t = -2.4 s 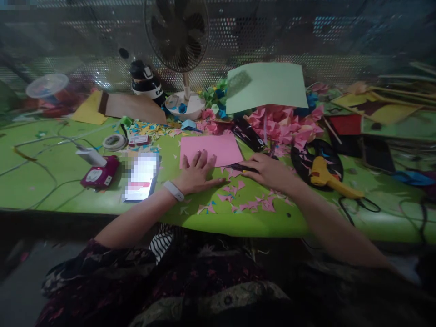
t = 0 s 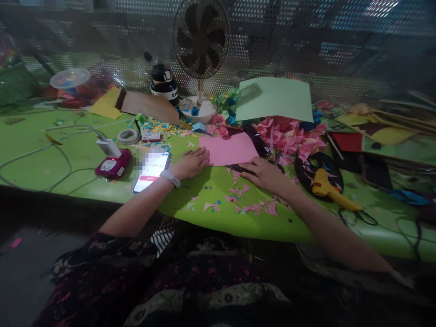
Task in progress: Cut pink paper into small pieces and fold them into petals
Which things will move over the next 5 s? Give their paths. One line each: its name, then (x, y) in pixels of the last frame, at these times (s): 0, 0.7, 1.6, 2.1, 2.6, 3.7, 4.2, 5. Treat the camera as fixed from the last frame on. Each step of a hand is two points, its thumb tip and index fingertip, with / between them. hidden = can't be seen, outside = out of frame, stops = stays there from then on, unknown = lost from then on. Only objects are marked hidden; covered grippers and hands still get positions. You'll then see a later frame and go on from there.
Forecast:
yellow and black utility knife: (244, 170) (235, 171) (224, 171) (219, 187) (294, 183) hidden hidden hidden
right hand: (240, 174)/(237, 166) (233, 174)/(230, 166) (220, 173)/(219, 166) (219, 186)/(212, 178) (284, 178)/(282, 171) (246, 165)/(245, 167) (248, 167)/(247, 170) (244, 163)/(238, 162)

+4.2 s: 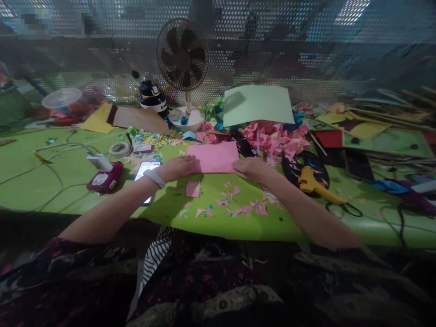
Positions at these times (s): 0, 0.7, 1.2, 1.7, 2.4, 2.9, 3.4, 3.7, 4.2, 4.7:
pink paper sheets: (214, 160) (213, 157) (217, 158) (221, 158) (226, 165) (223, 167) (230, 174) (231, 173) (221, 167) (221, 160)
right hand: (238, 170)/(238, 173) (234, 166)/(229, 166) (241, 155)/(241, 159) (236, 160)/(237, 164) (231, 161)/(231, 167) (226, 163)/(223, 166) (224, 165)/(226, 154) (223, 162)/(229, 154) (229, 159)/(221, 166) (232, 160)/(232, 167)

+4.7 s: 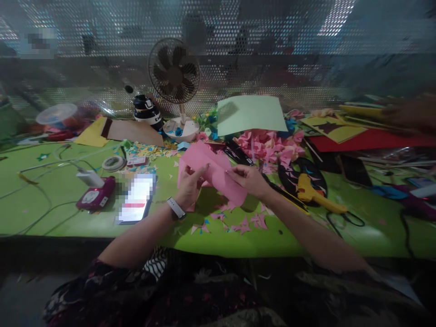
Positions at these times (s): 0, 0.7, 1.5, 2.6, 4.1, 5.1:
pink paper sheets: (215, 173) (214, 174) (212, 174) (225, 174) (225, 171) (225, 168)
left hand: (210, 165)/(199, 162) (208, 164)/(198, 159) (208, 164)/(198, 158) (206, 159)/(203, 154) (201, 156)/(199, 162) (198, 155)/(194, 162)
right hand: (225, 172)/(227, 178) (222, 178)/(224, 181) (223, 179)/(223, 181) (242, 171)/(242, 175) (243, 166)/(246, 169) (247, 162)/(247, 158)

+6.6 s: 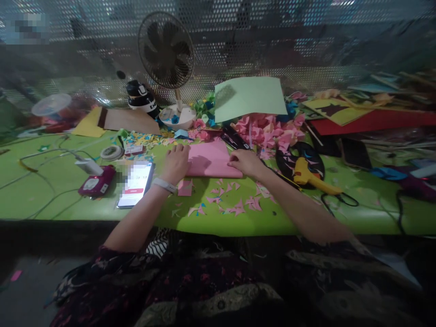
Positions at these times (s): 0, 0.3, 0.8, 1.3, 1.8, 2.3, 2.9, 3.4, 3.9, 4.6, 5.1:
left hand: (189, 160)/(190, 154) (200, 162)/(198, 161) (216, 168)/(202, 160) (218, 168)/(204, 161) (202, 172)/(203, 169) (221, 203)/(214, 173) (215, 206)/(209, 173) (196, 203)/(193, 172) (197, 207)/(193, 170) (195, 198)/(192, 169) (221, 176)/(205, 181)
right hand: (229, 164)/(230, 163) (229, 164)/(228, 163) (229, 164)/(227, 164) (223, 165)/(222, 166) (222, 171)/(218, 172) (212, 182)/(210, 172) (212, 204)/(210, 174) (230, 194)/(229, 175) (196, 183)/(209, 185) (231, 174)/(242, 177) (219, 176)/(227, 177)

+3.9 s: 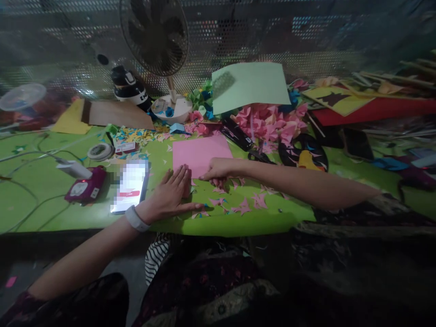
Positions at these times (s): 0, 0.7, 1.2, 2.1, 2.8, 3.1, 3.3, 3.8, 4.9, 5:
yellow and black utility knife: (289, 177) (289, 177) hidden hidden (291, 174) (287, 171) (281, 169) (272, 167) (251, 164) (251, 164)
left hand: (200, 207)/(193, 169) (197, 199)/(192, 167) (223, 174)/(206, 179) (175, 174)/(158, 174) (219, 174)/(212, 158) (220, 174)/(212, 162) (219, 175)/(214, 158) (219, 174)/(216, 159) (211, 167)/(216, 155) (211, 167)/(216, 155)
right hand: (197, 182)/(210, 184) (233, 171)/(245, 174) (220, 174)/(229, 175) (221, 170)/(230, 172) (273, 172)/(274, 166) (272, 171)/(270, 161) (270, 170)/(267, 162) (264, 170)/(260, 161) (249, 166)/(239, 159) (248, 166)/(238, 159)

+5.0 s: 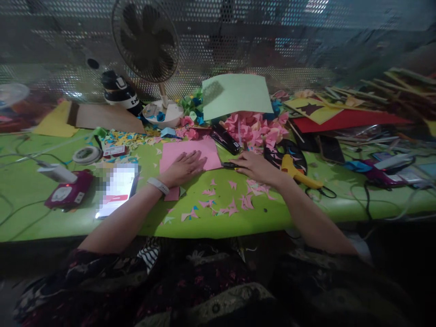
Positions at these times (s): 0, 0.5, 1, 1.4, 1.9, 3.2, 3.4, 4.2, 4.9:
yellow and black utility knife: (238, 166) (237, 168) (233, 169) (231, 168) (229, 171) (218, 171) (217, 172) (215, 171) (206, 175)
left hand: (201, 170)/(206, 159) (201, 170)/(206, 158) (202, 169)/(206, 158) (206, 168)/(209, 156) (206, 168)/(209, 157) (184, 170)/(192, 161) (184, 170)/(192, 161) (176, 165)/(184, 161) (177, 164)/(183, 164)
right hand: (236, 168)/(227, 162) (235, 171)/(226, 165) (230, 172)/(224, 166) (230, 171)/(225, 166) (229, 174)/(224, 170) (219, 176)/(214, 172) (217, 177)/(212, 173) (216, 175)/(211, 171) (205, 179)/(201, 175)

